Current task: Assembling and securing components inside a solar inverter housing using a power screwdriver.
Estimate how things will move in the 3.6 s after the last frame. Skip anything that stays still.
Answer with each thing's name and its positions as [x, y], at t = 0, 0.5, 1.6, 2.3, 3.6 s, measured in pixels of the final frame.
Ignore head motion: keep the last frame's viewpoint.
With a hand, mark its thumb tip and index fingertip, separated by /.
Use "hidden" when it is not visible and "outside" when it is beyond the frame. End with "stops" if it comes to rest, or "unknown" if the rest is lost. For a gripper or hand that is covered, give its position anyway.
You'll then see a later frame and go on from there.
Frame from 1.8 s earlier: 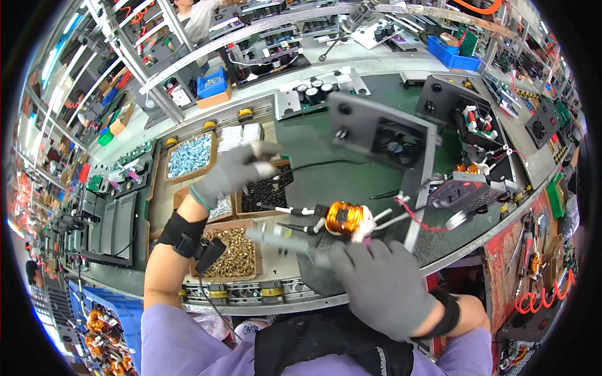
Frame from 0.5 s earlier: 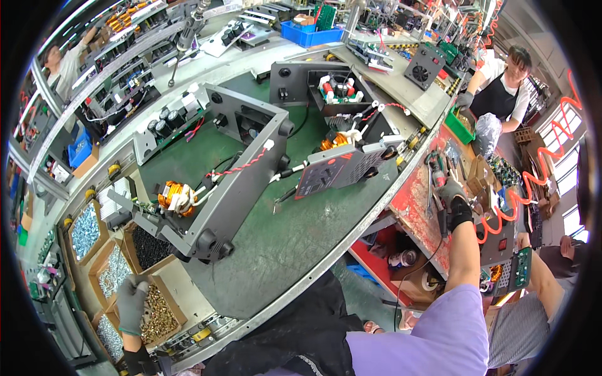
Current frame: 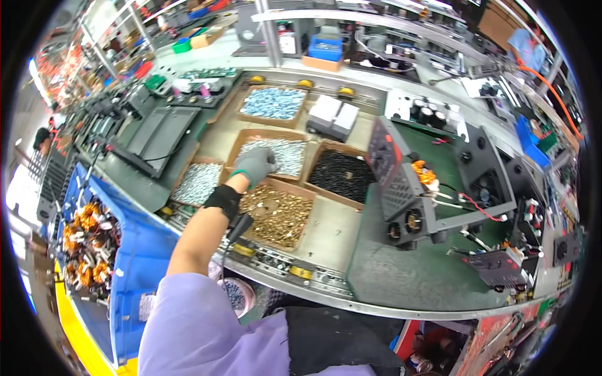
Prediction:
gray metal inverter housing with copper coil: [442, 188] [442, 188] [442, 188] [424, 219] [434, 220]
red and gray power screwdriver: [493, 324] [421, 289] [410, 264] [509, 286] [525, 266]
small silver screw: hidden [304, 167] [355, 225] hidden hidden
left hand: [275, 167]/[272, 161] [294, 165]/[301, 176] [345, 233]/[347, 235] [395, 275]/[397, 248] [424, 244]/[432, 231]
right hand: [508, 267]/[508, 257] [404, 325]/[424, 288] [373, 305]/[389, 279] [488, 310]/[483, 290] [512, 272]/[511, 260]

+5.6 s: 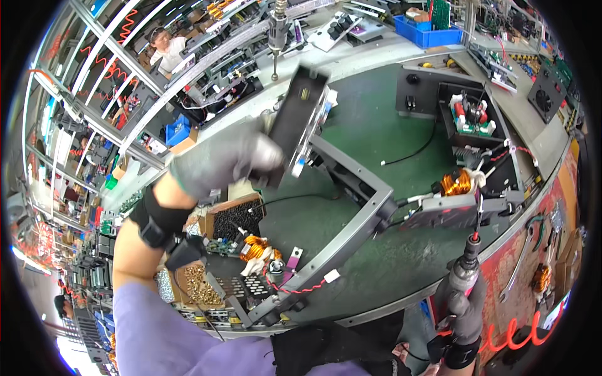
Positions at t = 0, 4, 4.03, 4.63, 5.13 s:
red and gray power screwdriver: [464, 273] [413, 271] [411, 269] [405, 319] [398, 330]
small silver screw: hidden hidden hidden [363, 283] [346, 282]
left hand: [273, 172]/[284, 158] [221, 275]/[233, 223] [214, 317]/[235, 273] [353, 280]/[373, 283] [358, 295]/[367, 290]
right hand: [459, 298]/[454, 267] [410, 295]/[429, 265] [410, 294]/[429, 264] [393, 343]/[418, 310] [384, 354]/[409, 321]

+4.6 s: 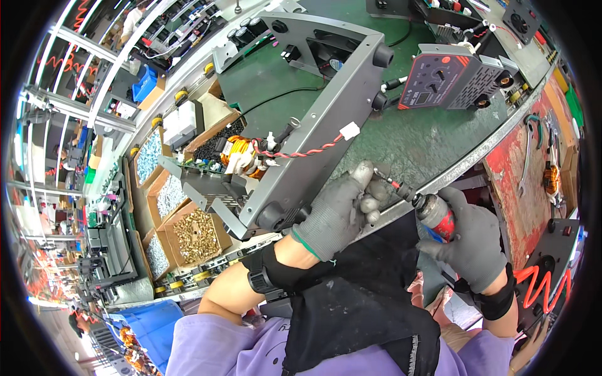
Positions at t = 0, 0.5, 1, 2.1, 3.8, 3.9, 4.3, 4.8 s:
red and gray power screwdriver: [431, 212] [428, 227] [399, 221] [388, 220] [414, 202] [406, 196] [311, 147] [316, 153]
small silver screw: [374, 170] [353, 172] [333, 175] [320, 172] hidden hidden hidden hidden
left hand: [362, 164]/[385, 171] [373, 181]/[380, 178] [246, 224]/[286, 157] [280, 169]/[288, 160] [166, 176]/[168, 174] [160, 169]/[164, 163] [174, 116]/[204, 102] [193, 134]/[201, 112]
right hand: [425, 247]/[444, 198] [419, 263]/[438, 213] [391, 256]/[409, 208] [382, 255]/[398, 203] [404, 240]/[418, 158] [402, 232]/[416, 148] [283, 195]/[309, 113] [301, 196]/[328, 116]

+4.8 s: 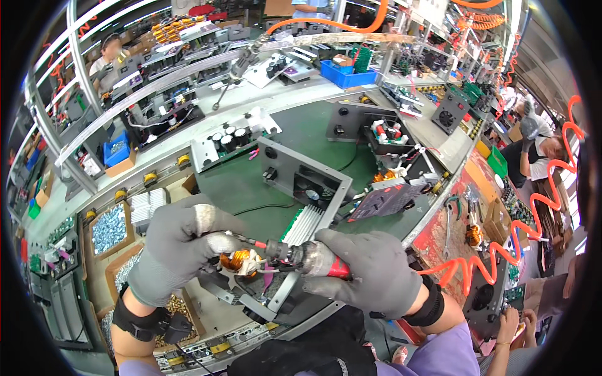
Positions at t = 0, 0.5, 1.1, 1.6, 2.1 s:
red and gray power screwdriver: [318, 260] [307, 256] [355, 241] [374, 237] [405, 238]
circuit board module with heatsinks: [149, 207] [149, 207] [149, 207] [151, 213] [144, 180]
left hand: [242, 247]/[238, 229] [242, 248]/[232, 233] [138, 171]/[143, 155] [153, 226]/[144, 198] [124, 169]/[131, 170]
right hand: [310, 285]/[324, 240] [305, 281]/[321, 232] [348, 261]/[349, 225] [368, 238]/[368, 217] [411, 241]/[402, 223]

